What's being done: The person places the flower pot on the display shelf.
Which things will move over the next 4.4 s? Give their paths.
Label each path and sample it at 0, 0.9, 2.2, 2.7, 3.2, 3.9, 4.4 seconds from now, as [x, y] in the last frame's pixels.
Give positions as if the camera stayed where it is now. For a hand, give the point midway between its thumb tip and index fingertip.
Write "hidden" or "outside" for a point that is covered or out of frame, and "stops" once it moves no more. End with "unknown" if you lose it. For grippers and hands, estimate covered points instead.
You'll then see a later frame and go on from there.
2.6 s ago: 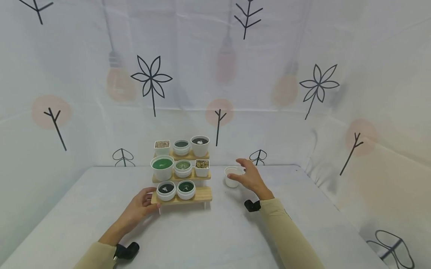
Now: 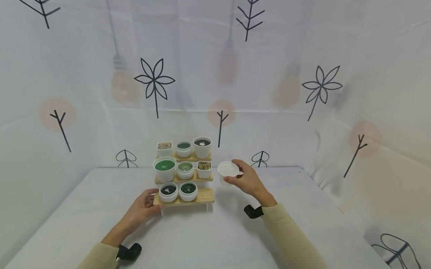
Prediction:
empty white round flower pot: [228, 173] [217, 184] [208, 188] stops
right hand: [234, 170] [221, 181] [214, 185] [214, 185] [215, 186] [218, 185] [227, 187]

